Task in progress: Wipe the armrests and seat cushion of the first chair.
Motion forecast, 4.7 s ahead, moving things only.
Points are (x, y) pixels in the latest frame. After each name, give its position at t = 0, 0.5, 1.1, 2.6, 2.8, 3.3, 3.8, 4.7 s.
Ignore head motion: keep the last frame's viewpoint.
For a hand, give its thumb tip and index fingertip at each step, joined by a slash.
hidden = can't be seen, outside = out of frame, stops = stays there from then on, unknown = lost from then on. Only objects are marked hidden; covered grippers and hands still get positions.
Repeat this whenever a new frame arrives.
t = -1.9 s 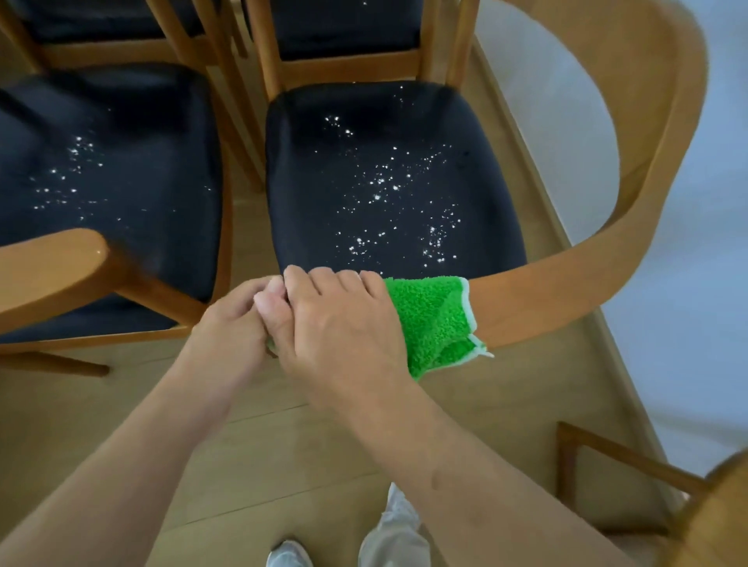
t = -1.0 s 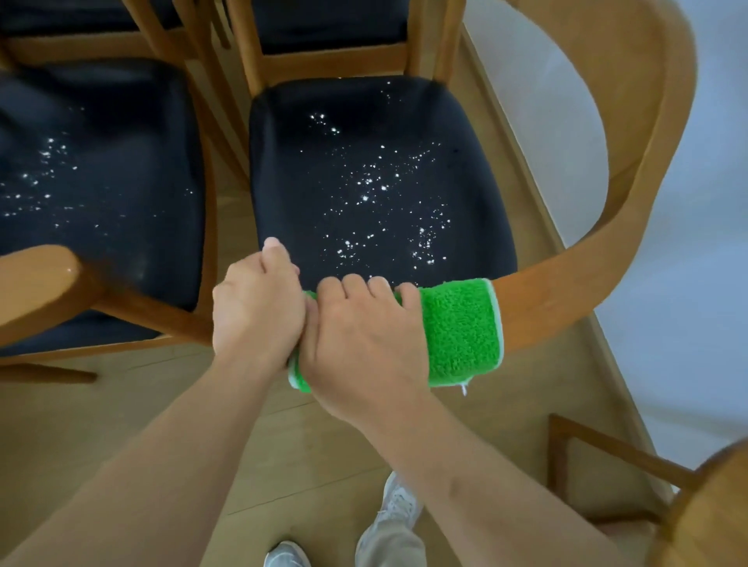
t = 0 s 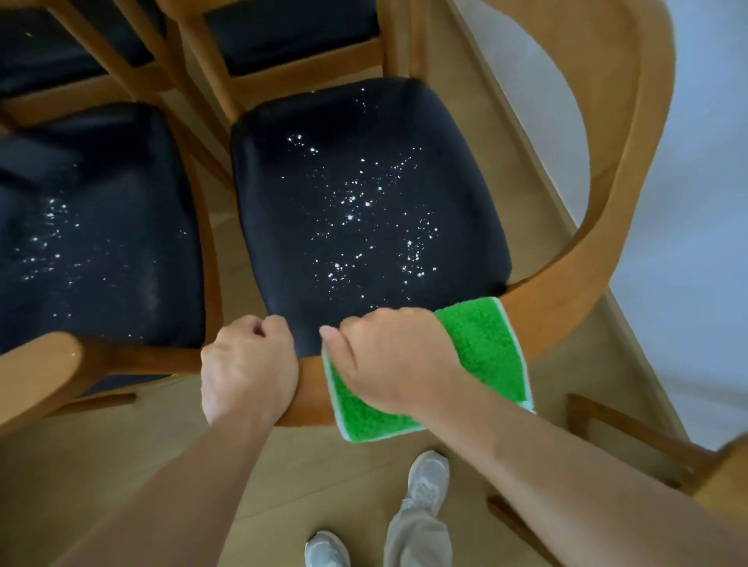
green cleaning cloth with white trim: (430, 368) (530, 311) (423, 361) (424, 313) (390, 271) (423, 187) (361, 223) (402, 139)
left hand: (260, 318)/(283, 341) (264, 325)/(285, 350) (266, 327)/(284, 352) (293, 315)/(304, 355) (353, 220)/(373, 266) (417, 180)/(411, 189) (314, 202)/(321, 213) (302, 223)/(250, 261)
right hand: (330, 321)/(364, 348) (452, 279)/(473, 321) (342, 342)/(361, 368) (362, 269)/(400, 313) (385, 195)/(388, 262) (451, 123)/(417, 150) (353, 182)/(353, 184) (379, 149)/(385, 127)

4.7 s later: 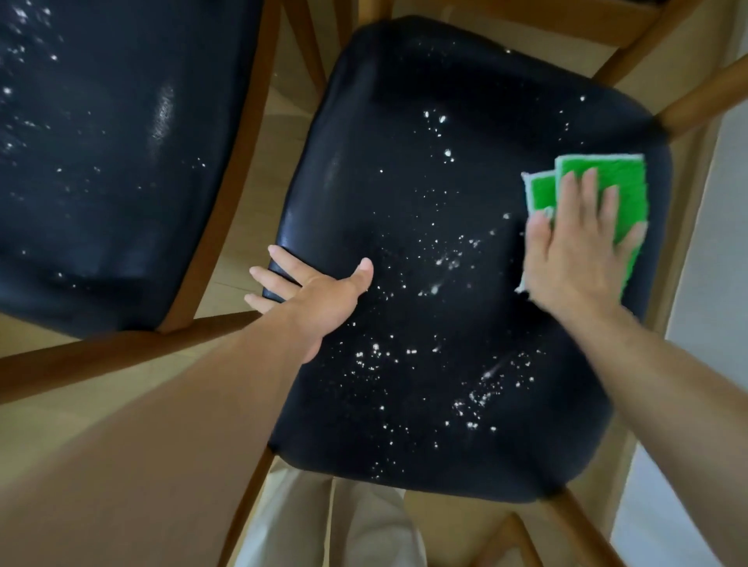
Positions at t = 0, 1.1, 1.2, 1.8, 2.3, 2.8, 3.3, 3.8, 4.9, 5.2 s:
green cleaning cloth with white trim: (584, 222) (472, 261) (440, 353) (519, 124) (427, 355) (487, 115) (433, 329) (435, 98) (370, 214) (375, 345)
left hand: (369, 252)/(274, 250) (376, 257)/(267, 253) (376, 256)/(263, 254) (375, 242)/(256, 246) (376, 253)/(263, 252) (364, 225)/(259, 243) (377, 253)/(263, 251) (375, 248)/(260, 248) (295, 253)/(279, 249) (304, 255)/(272, 245)
right hand: (542, 216)/(571, 179) (432, 280)/(433, 234) (403, 389)/(390, 341) (479, 96)/(512, 60) (390, 363)/(382, 333) (454, 101)/(468, 54) (399, 348)/(388, 300) (400, 86)/(402, 39) (329, 234)/(329, 184) (336, 377)/(312, 332)

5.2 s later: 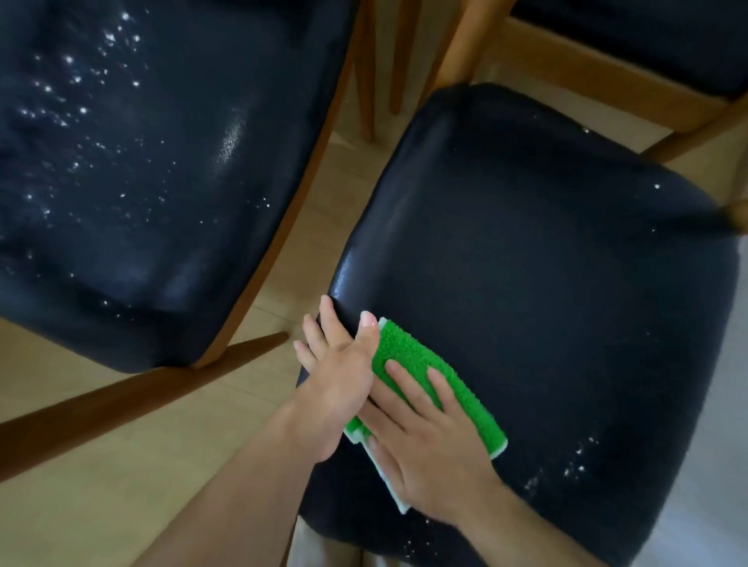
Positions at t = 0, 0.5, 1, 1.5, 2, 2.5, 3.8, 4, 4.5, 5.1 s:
green cleaning cloth with white trim: (421, 412) (434, 183) (378, 319) (399, 243) (586, 168) (486, 143) (692, 229) (629, 260) (696, 279) (667, 315)
left hand: (360, 310)/(322, 291) (369, 330)/(333, 287) (313, 325)/(327, 308) (365, 326)/(320, 274) (481, 260)/(396, 164) (481, 278)/(394, 156) (494, 278)/(407, 153) (496, 279)/(403, 158) stops
right hand: (376, 442)/(355, 389) (387, 192)/(385, 162) (339, 354)/(327, 326) (344, 258)/(340, 232) (556, 137)/(562, 108) (448, 127)/(450, 86) (665, 198)/(687, 173) (588, 246)/(617, 212) (656, 274)/(671, 232) (627, 306)/(642, 263)

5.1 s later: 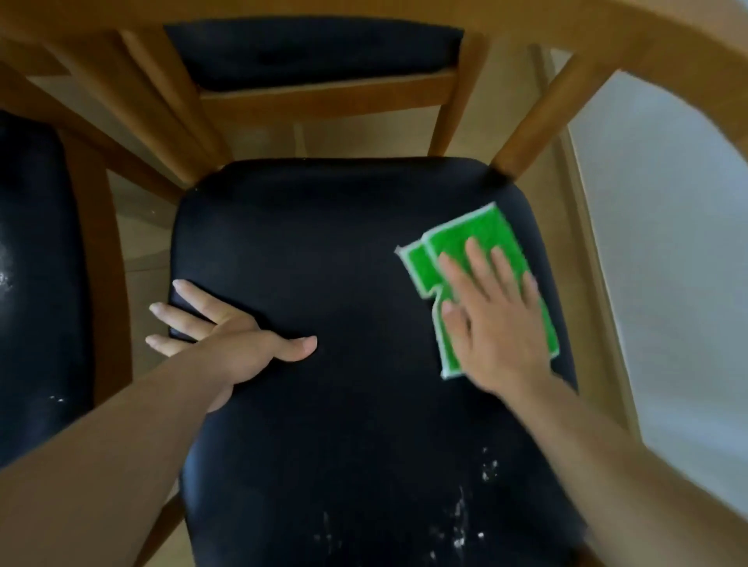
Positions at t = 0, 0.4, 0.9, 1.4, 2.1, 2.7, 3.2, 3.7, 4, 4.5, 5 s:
green cleaning cloth with white trim: (484, 290) (478, 393) (503, 254) (320, 209) (272, 198) (398, 199) (506, 285) (490, 378) (510, 297) (427, 476) (480, 335)
left hand: (326, 338)/(184, 281) (326, 344)/(185, 283) (329, 343)/(189, 282) (318, 341)/(174, 290) (277, 287)/(155, 290) (319, 336)/(159, 284) (292, 317)/(180, 269) (385, 420)/(360, 354) (312, 431)/(251, 368) (292, 440)/(233, 385) (233, 465)/(196, 404)
right hand: (449, 299)/(445, 252) (441, 397)/(461, 349) (468, 254)/(475, 209) (272, 211)/(264, 160) (214, 190)/(232, 150) (379, 213)/(377, 173) (487, 302)/(508, 255) (448, 391)/(498, 345) (502, 280)/(548, 248) (381, 495)/(435, 445) (434, 333)/(484, 301)

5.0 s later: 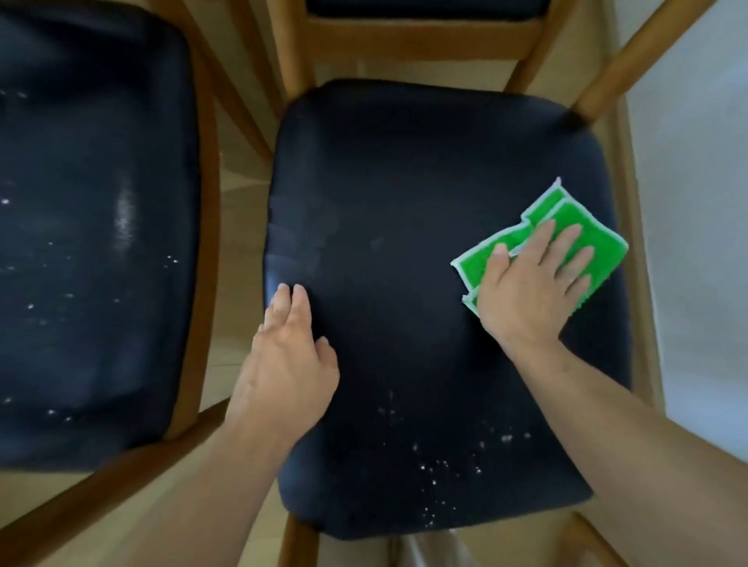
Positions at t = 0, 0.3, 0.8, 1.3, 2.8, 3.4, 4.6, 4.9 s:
green cleaning cloth with white trim: (543, 257) (324, 332) (346, 158) (301, 319) (512, 347) (427, 438) (383, 492) (570, 434)
left hand: (320, 327)/(291, 274) (266, 342)/(281, 366) (250, 354)/(258, 420) (209, 317)/(249, 387) (327, 363)/(349, 423) (363, 365)/(373, 424) (351, 372)/(369, 405) (354, 366)/(370, 392)
right hand: (500, 251)/(550, 228) (295, 369)/(293, 307) (313, 168)/(321, 123) (285, 343)/(264, 323) (494, 393)/(491, 309) (458, 485)/(414, 405) (394, 524)/(403, 510) (565, 457)/(604, 455)

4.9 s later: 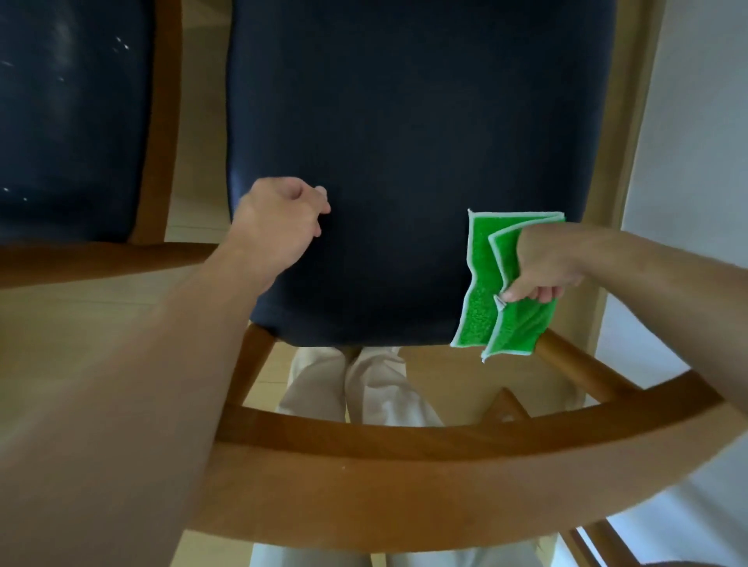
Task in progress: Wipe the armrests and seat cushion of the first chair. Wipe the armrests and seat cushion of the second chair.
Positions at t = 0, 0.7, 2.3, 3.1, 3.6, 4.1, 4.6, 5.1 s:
green cleaning cloth with white trim: (508, 283) (365, 312) (302, 198) (490, 297) (516, 238) outside outside outside
left hand: (317, 182)/(329, 210) (325, 200)/(336, 221) (232, 147)/(256, 164) (310, 187)/(318, 217) (493, 187)/(471, 179) outside/(726, 286) outside outside
right hand: (500, 300)/(533, 301) (370, 345)/(387, 337) (264, 192)/(273, 212) (497, 305)/(517, 318) (559, 251)/(596, 219) outside outside outside

